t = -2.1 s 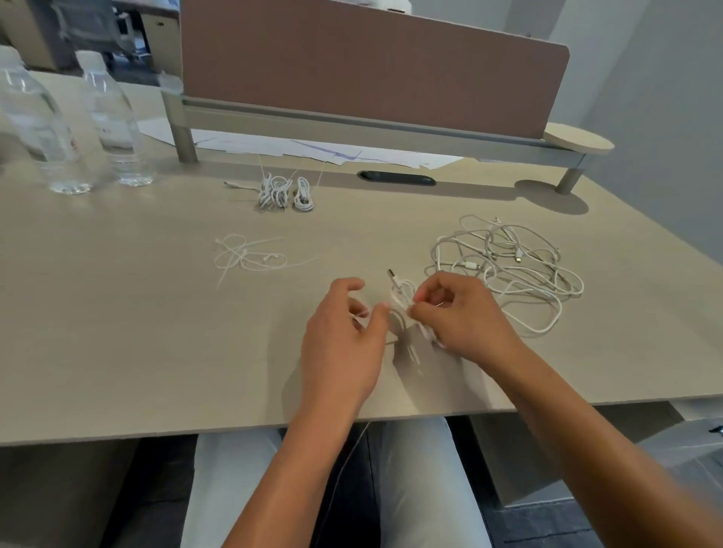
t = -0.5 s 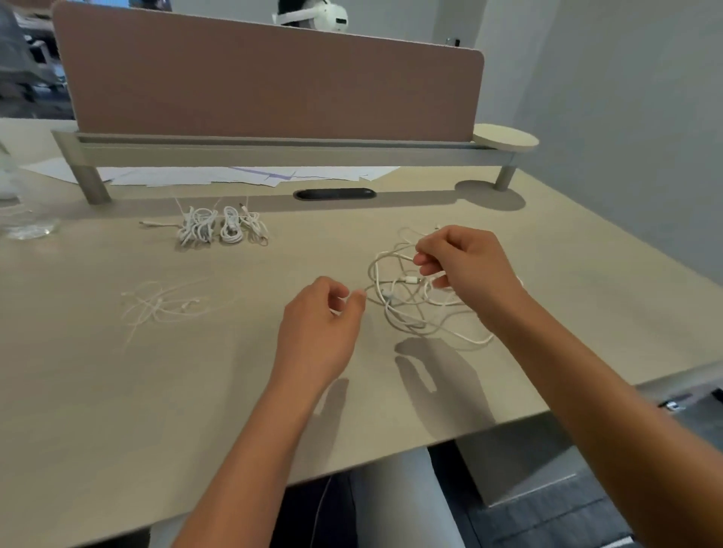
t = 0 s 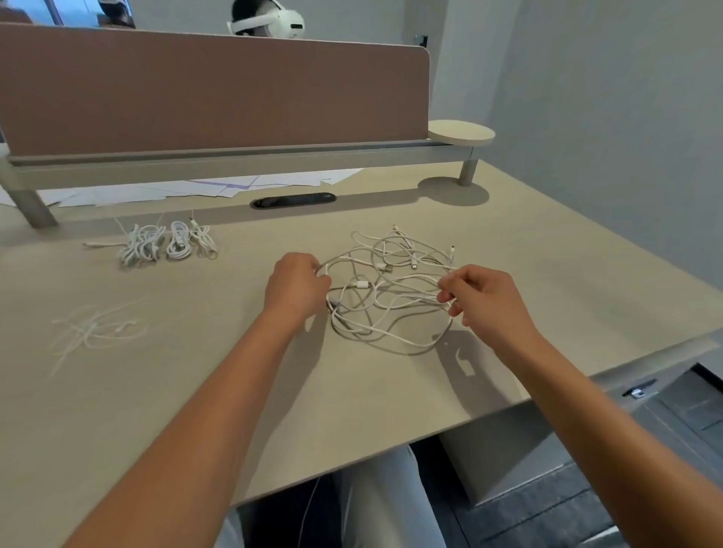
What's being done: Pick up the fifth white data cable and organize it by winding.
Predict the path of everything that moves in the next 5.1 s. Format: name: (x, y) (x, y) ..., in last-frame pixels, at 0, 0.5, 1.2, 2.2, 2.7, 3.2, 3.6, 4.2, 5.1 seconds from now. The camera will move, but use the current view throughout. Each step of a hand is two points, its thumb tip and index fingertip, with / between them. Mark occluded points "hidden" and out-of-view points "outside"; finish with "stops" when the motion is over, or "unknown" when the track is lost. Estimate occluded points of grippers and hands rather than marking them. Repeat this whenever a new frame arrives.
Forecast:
thick white data cable: (384, 288) (393, 194) (376, 141) (410, 168) (436, 136) (385, 282) (369, 287) (343, 269) (353, 221)
left hand: (320, 276)/(316, 274) (370, 147)/(377, 160) outside (415, 155)/(425, 182) (346, 69)/(376, 89) (338, 204)/(356, 231) (325, 212)/(346, 234) (272, 145)/(276, 190) (318, 161)/(359, 179)
right hand: (450, 283)/(440, 288) (385, 199)/(391, 184) (398, 172)/(403, 193) (430, 48)/(407, 93) (450, 164)/(425, 203) (513, 271)/(533, 287) (455, 272)/(468, 307) (357, 215)/(345, 222) (374, 187)/(374, 180)

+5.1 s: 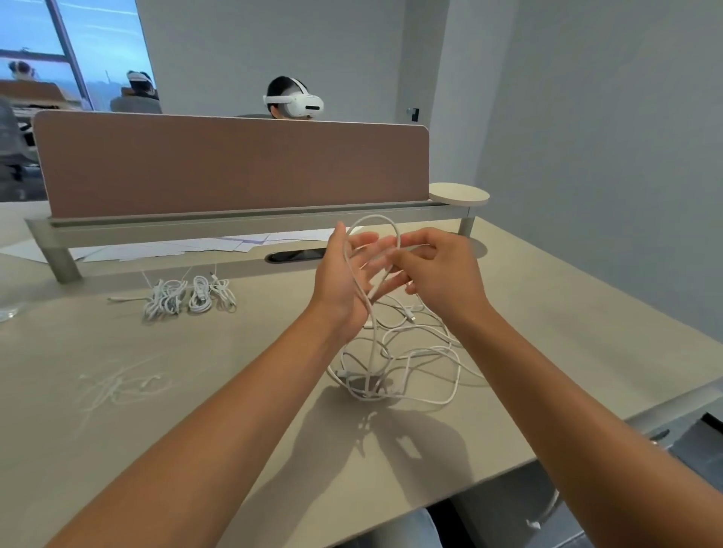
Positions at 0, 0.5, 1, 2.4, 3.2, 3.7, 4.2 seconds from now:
thick white data cable: (371, 277) (365, 275) (353, 285) (350, 294) (353, 292) (321, 285) (331, 297)
left hand: (347, 228)/(382, 243) (342, 224)/(387, 238) (325, 230)/(367, 242) (321, 258)/(359, 284) (333, 263)/(367, 291) (291, 250)/(331, 273) (314, 261)/(349, 291)
right hand: (396, 250)/(395, 244) (409, 245)/(398, 263) (382, 306)/(388, 332) (391, 270)/(389, 290) (376, 257)/(376, 268) (376, 275)/(379, 303) (354, 238)/(359, 255)

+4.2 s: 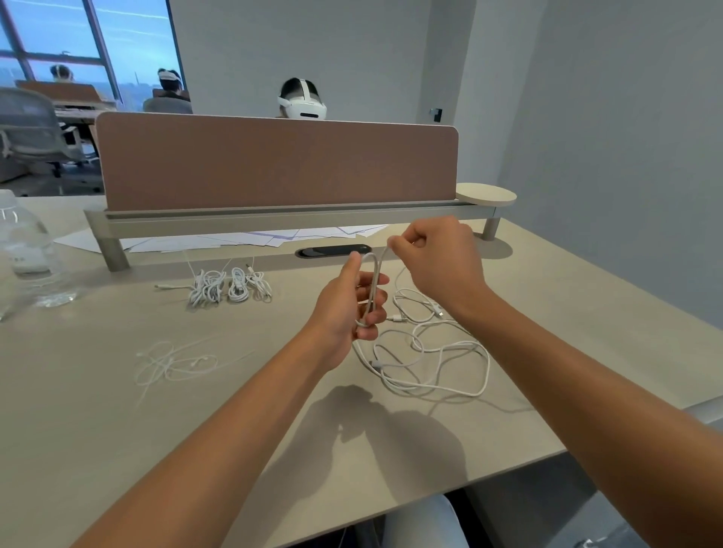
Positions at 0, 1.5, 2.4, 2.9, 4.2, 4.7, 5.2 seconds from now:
thick white data cable: (371, 288) (377, 291) (346, 263) (370, 266) (373, 306) (379, 309) (380, 302)
left hand: (356, 253)/(386, 283) (364, 246)/(399, 270) (314, 230)/(360, 235) (346, 229)/(384, 242) (360, 268)/(386, 295) (369, 271)/(398, 301) (367, 268)/(398, 298)
right hand: (393, 233)/(398, 249) (373, 265)/(373, 258) (388, 304)/(392, 323) (406, 272)/(400, 275) (411, 271)/(415, 288) (413, 254)/(409, 268) (411, 247)/(392, 260)

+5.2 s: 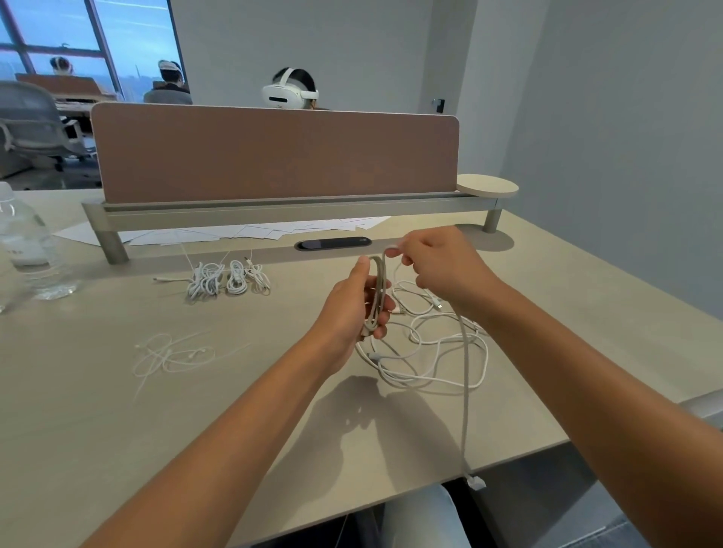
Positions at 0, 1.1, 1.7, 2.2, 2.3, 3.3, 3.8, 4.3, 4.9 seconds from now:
thick white data cable: (376, 294) (377, 286) (381, 285) (341, 260) (336, 260) (335, 262) (356, 270) (340, 274) (321, 279)
left hand: (363, 260)/(395, 289) (349, 245)/(396, 275) (365, 247)/(400, 270) (313, 229)/(351, 240) (306, 227)/(346, 238) (310, 223)/(354, 249) (335, 228)/(376, 268) (312, 233)/(359, 269) (299, 237)/(336, 270)
right hand: (407, 238)/(389, 251) (382, 258)/(359, 253) (374, 275)/(388, 267) (357, 325)/(360, 333) (347, 345)/(343, 354) (374, 263)/(383, 271) (368, 250)/(374, 260) (391, 247)/(396, 268) (379, 256)/(398, 288)

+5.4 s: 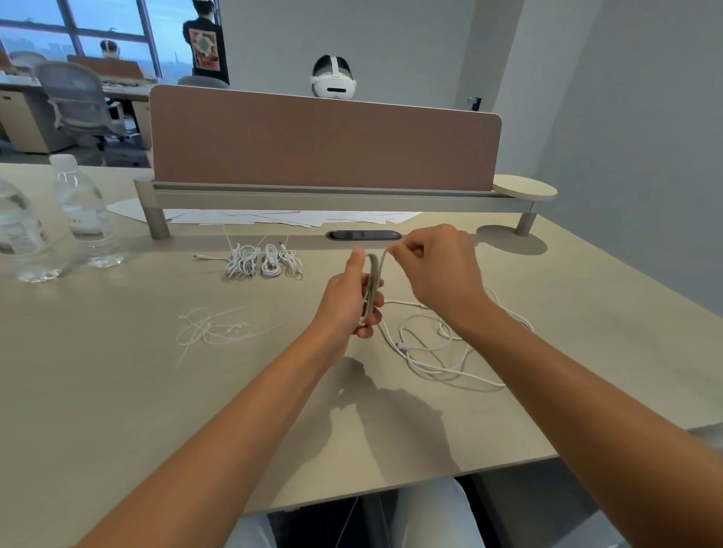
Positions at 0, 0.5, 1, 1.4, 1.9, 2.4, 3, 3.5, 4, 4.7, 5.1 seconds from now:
thick white data cable: (372, 288) (365, 289) (367, 294) (341, 300) (295, 308) (283, 290) (253, 345) (219, 382) (219, 374) (204, 378) (197, 391)
left hand: (358, 248)/(384, 286) (346, 253)/(378, 286) (347, 252)/(383, 288) (315, 256)/(362, 292) (277, 260)/(321, 286) (280, 265)/(300, 280) (237, 320)/(269, 330) (213, 351)/(249, 360) (196, 340)/(237, 347) (188, 349)/(228, 352) (182, 355)/(222, 366)
right hand: (397, 242)/(401, 265) (382, 261)/(376, 259) (370, 274)/(361, 267) (346, 279)/(328, 274) (294, 296)/(292, 290) (289, 312)/(282, 310) (292, 340)/(287, 338) (233, 397)/(244, 394) (248, 388)/(239, 386) (238, 406)/(226, 403) (265, 327)/(259, 325)

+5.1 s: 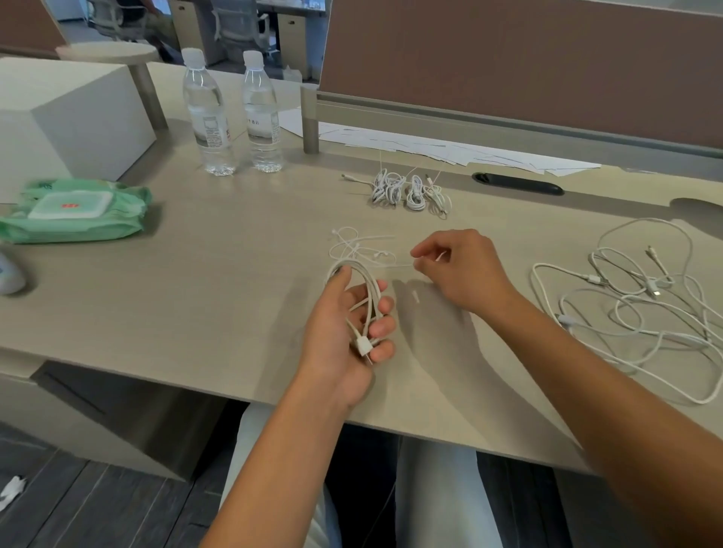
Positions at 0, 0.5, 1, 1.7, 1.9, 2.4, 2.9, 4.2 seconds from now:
thick white data cable: (361, 305) (349, 303) (379, 304) (464, 325) (479, 327) (492, 308) (511, 273) (537, 299)
thin white twist tie: (384, 261) (373, 252) (435, 258) (580, 284) (598, 310) (644, 272) (597, 258) (578, 275)
left hand: (355, 268)/(386, 288) (345, 266)/(373, 286) (376, 267)/(403, 289) (469, 290)/(491, 316) (483, 291)/(503, 316) (495, 268)/(519, 299) (514, 227)/(540, 263) (537, 274)/(552, 291)
right hand: (419, 261)/(413, 257) (372, 249)/(371, 249) (433, 248)/(427, 250) (540, 281)/(525, 300) (573, 276)/(585, 310) (639, 247)/(638, 290) (610, 228)/(617, 266) (558, 242)/(545, 242)

